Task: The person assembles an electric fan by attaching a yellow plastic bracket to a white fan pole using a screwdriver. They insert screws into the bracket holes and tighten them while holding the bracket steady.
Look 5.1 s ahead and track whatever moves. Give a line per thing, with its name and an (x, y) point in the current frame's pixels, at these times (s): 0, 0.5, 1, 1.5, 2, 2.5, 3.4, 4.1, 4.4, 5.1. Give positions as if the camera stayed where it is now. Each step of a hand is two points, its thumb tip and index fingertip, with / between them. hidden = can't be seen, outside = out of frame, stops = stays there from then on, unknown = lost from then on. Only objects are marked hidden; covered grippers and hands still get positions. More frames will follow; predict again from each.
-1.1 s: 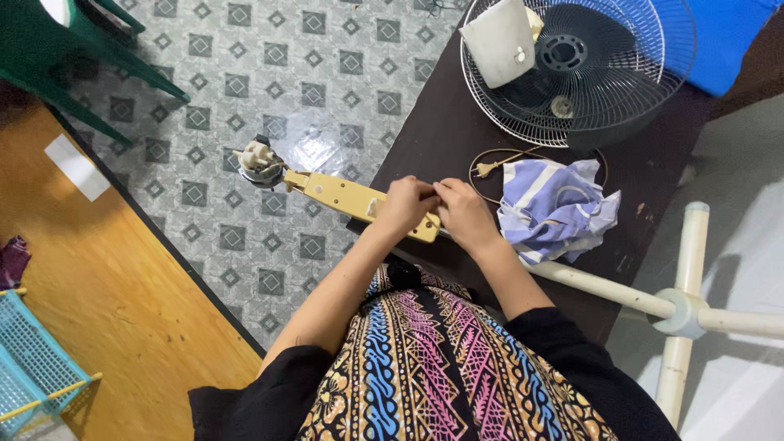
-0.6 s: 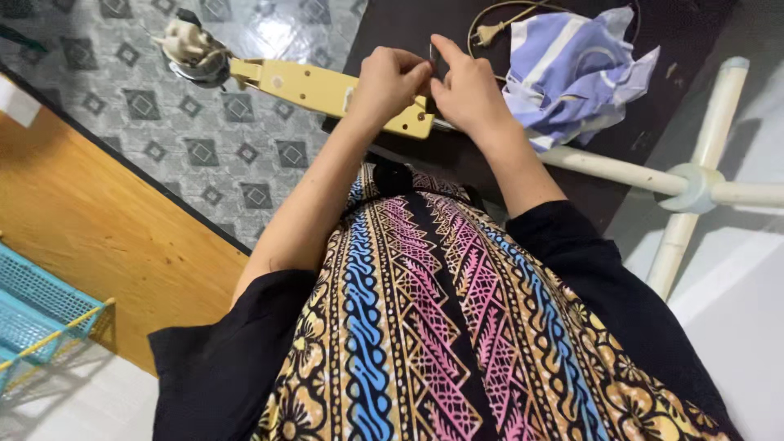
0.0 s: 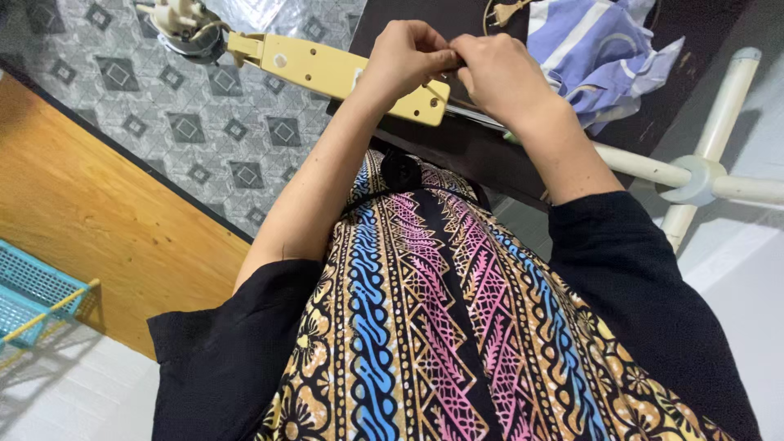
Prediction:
black-handled screwdriver: (451, 59) (432, 56) (434, 72) (454, 63) (433, 94) (462, 65) (531, 57) (473, 112) (473, 101) (453, 102)
left hand: (452, 52)/(441, 47) (438, 48)/(423, 25) (424, 44)/(434, 26) (446, 82)/(432, 59) (438, 103)/(441, 78) (452, 98)/(441, 88) (407, 123)/(413, 43) (409, 113)/(414, 61) (406, 111)/(413, 62) (404, 100)/(414, 61)
right hand: (457, 73)/(451, 40) (436, 86)/(443, 68) (449, 82)/(453, 78) (440, 61)/(460, 47) (441, 102)/(445, 76) (450, 66)/(472, 46) (513, 71)/(523, 55) (470, 120)/(480, 119) (476, 107)/(481, 109) (464, 117)/(467, 106)

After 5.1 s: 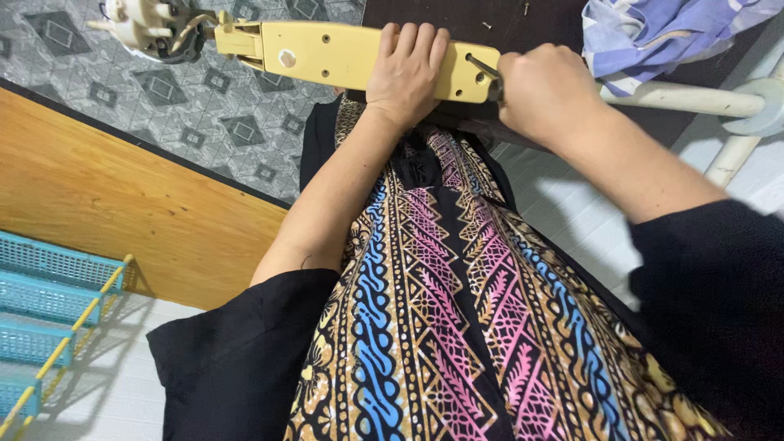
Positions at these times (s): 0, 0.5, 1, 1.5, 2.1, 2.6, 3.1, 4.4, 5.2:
black-handled screwdriver: (491, 76) (516, 56) (480, 56) (477, 47) (506, 51) (490, 56) (490, 54) (522, 75) (475, 61)
left hand: (429, 72)/(439, 24) (443, 83)/(447, 13) (451, 6)/outside (415, 1)/(427, 6) outside outside outside (427, 73)/(452, 34) (444, 90)/(386, 19)
right hand: (506, 95)/(509, 79) (511, 39)/(515, 50) (509, 67)/(505, 60) (511, 53)/(510, 49) (518, 61)/(519, 52) (506, 71)/(512, 63) (492, 53)/(499, 53) (518, 96)/(525, 79) (487, 69)/(486, 64)

